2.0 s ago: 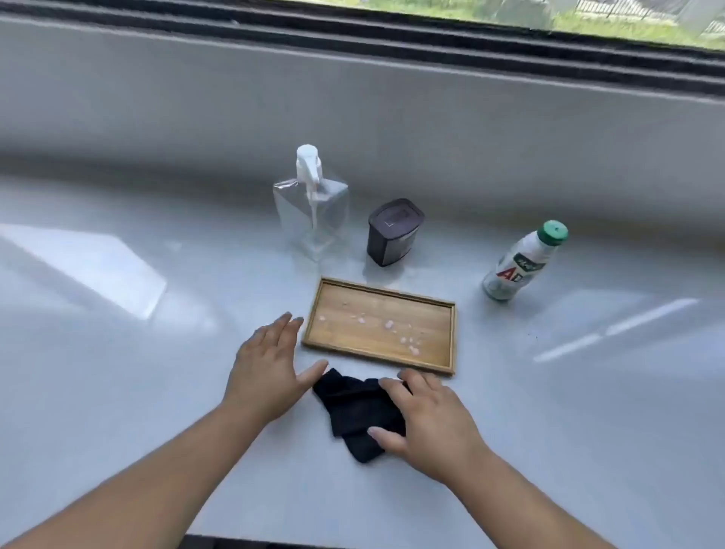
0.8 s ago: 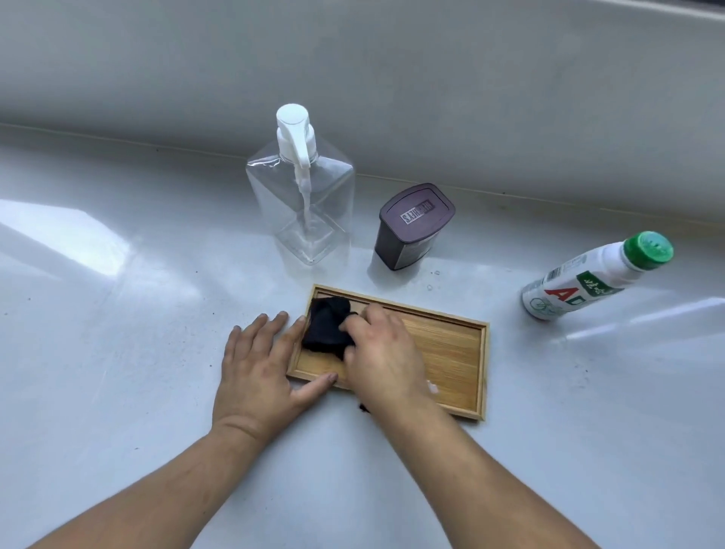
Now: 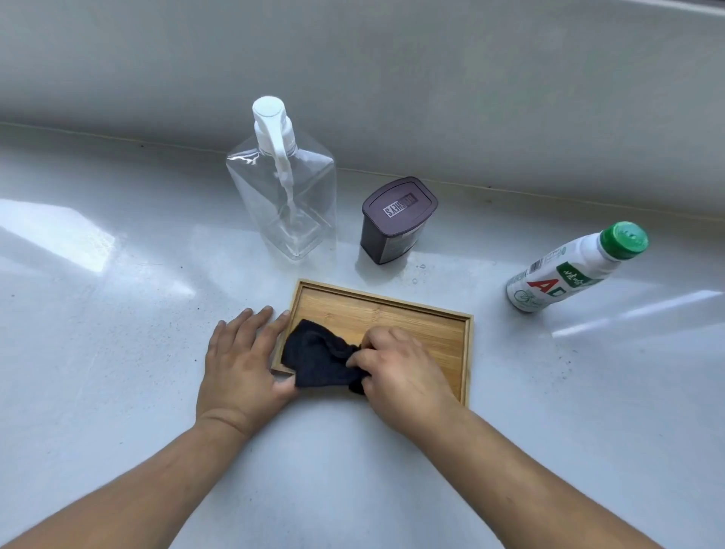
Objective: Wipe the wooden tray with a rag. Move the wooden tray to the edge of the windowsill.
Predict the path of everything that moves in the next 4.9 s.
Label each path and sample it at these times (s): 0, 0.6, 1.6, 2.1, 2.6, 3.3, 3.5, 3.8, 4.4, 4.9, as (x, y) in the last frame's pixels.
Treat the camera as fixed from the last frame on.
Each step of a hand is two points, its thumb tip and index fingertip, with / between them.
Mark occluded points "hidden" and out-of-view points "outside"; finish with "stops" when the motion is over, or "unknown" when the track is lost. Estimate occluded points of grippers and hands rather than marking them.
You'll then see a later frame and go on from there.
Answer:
black rag: (322, 355) (301, 314) (412, 353) (322, 498) (374, 504) stops
wooden tray: (379, 334) (379, 334) (379, 334) (379, 334) (382, 346) (395, 365) (429, 385) (548, 434) outside outside
left hand: (313, 366)/(283, 315) (305, 366)/(276, 319) (318, 370)/(284, 318) (284, 451)/(280, 399) (298, 345)/(279, 321) (312, 361)/(305, 351) (339, 388)/(334, 371) (458, 453)/(455, 422) outside outside
right hand: (373, 375)/(350, 361) (316, 354)/(309, 336) (459, 388)/(441, 360) (363, 548)/(347, 488) (476, 374)/(481, 359) (554, 338)/(523, 341) (618, 380)/(572, 373) outside unknown

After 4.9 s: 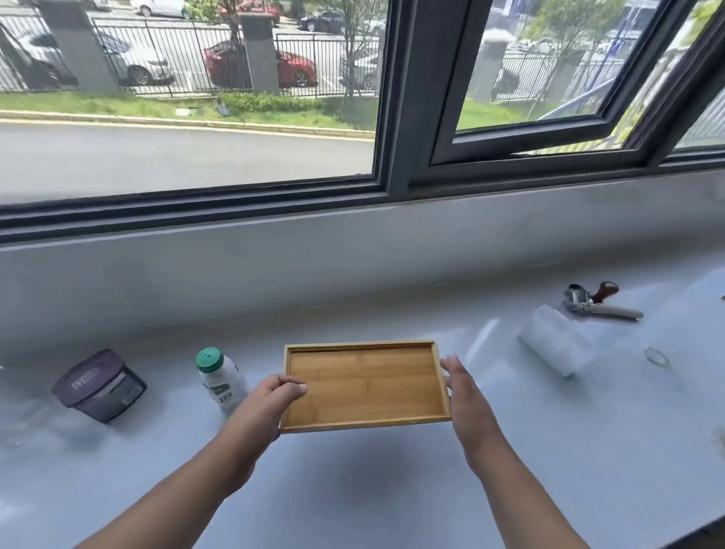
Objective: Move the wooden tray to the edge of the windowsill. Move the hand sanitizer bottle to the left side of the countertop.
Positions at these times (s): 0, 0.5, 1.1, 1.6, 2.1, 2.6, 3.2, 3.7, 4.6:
wooden tray: (365, 386) (368, 343) (364, 323) (368, 317) stops
left hand: (302, 389)/(307, 388) (330, 323)/(324, 326) (334, 304)/(321, 309) (284, 410)/(279, 406) outside outside outside outside unknown
right hand: (452, 353)/(433, 357) (431, 296)/(418, 312) (417, 272)/(417, 287) (347, 412)/(350, 403) outside/(31, 463) outside (15, 420)/(37, 426) outside unknown

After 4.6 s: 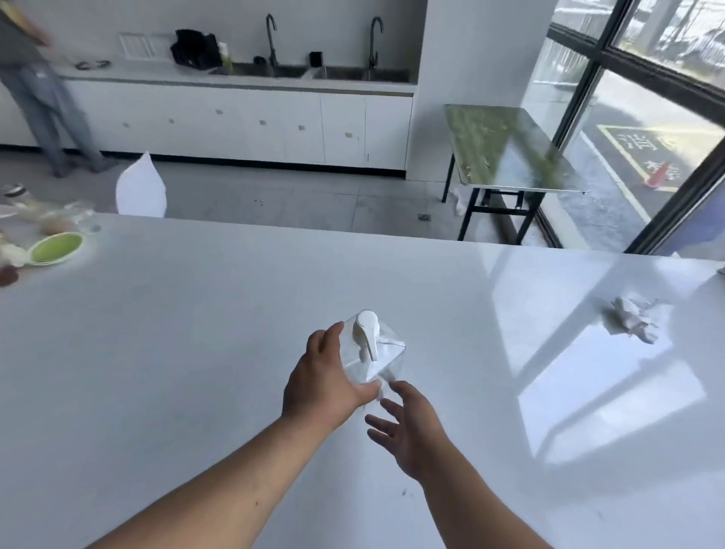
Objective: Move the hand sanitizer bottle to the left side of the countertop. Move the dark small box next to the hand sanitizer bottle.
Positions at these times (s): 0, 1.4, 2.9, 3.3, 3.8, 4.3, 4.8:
clear pump sanitizer bottle: (372, 353) (282, 371) stops
small dark purple box: hidden hidden outside outside (585, 457) (390, 373) (381, 382)
left hand: (382, 384)/(339, 322) (658, 516)/(624, 446) unknown
right hand: (392, 387)/(390, 387) outside unknown

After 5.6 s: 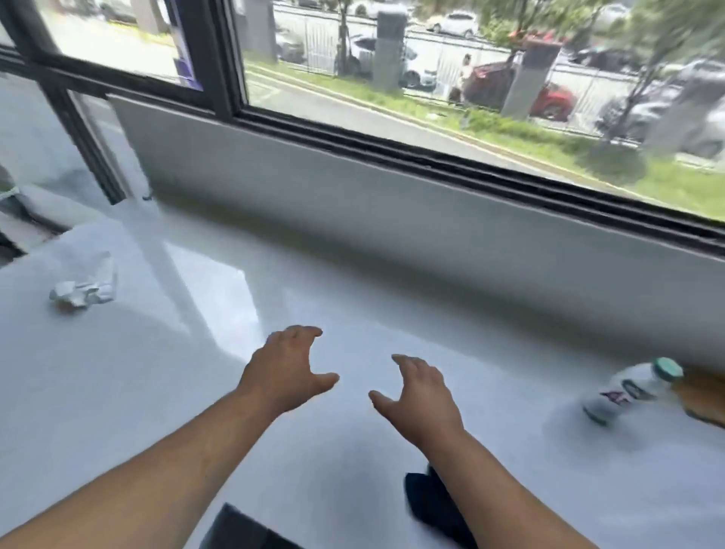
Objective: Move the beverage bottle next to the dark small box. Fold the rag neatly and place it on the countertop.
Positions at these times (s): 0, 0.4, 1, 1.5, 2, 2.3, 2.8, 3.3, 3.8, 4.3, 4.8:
white beverage bottle with green cap: (630, 391) (630, 391) (611, 383) (459, 321) (206, 364) outside outside outside outside outside hidden
left hand: (339, 374)/(321, 327) (579, 387)/(561, 342) (650, 390)/(631, 369) (484, 323)/(471, 307) (211, 364)/(192, 353) outside outside outside outside (225, 462)/(213, 416) (462, 512)/(451, 464)
right hand: (373, 391)/(396, 354) (600, 416)/(615, 406) (630, 408)/(617, 403) (480, 338)/(471, 341) (228, 376)/(228, 379) (3, 486)/(25, 486) outside outside outside (292, 452)/(310, 406) (508, 547)/(509, 512)

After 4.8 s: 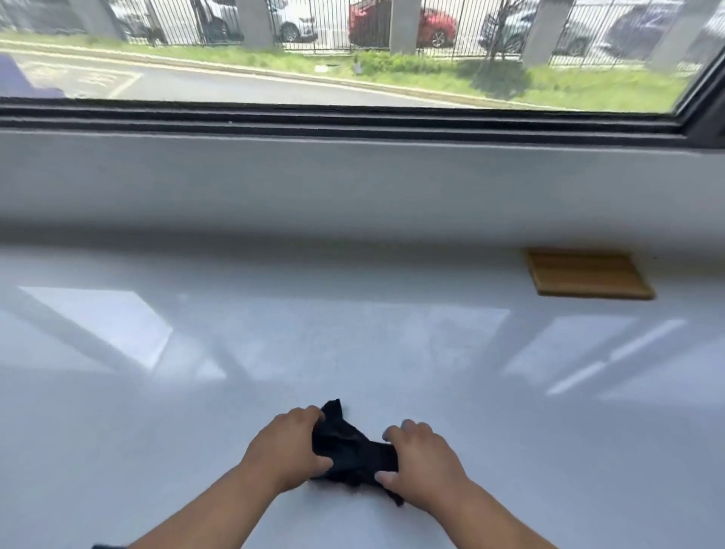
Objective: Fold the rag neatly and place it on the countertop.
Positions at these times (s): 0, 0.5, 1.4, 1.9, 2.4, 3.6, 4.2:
black rag: (353, 455) (350, 439) (347, 362) (397, 292) (398, 304) (390, 317) (377, 352)
left hand: (327, 459)/(323, 417) (325, 419)/(318, 420) (288, 357)/(283, 348) (341, 272)/(329, 250) (326, 275)/(321, 278) (366, 307)/(369, 305) (353, 333)/(348, 314)
right hand: (378, 472)/(386, 439) (384, 415)/(386, 415) (420, 369)/(422, 372) (451, 274)/(443, 250) (470, 292)/(472, 296) (401, 287)/(384, 283) (406, 339)/(412, 316)

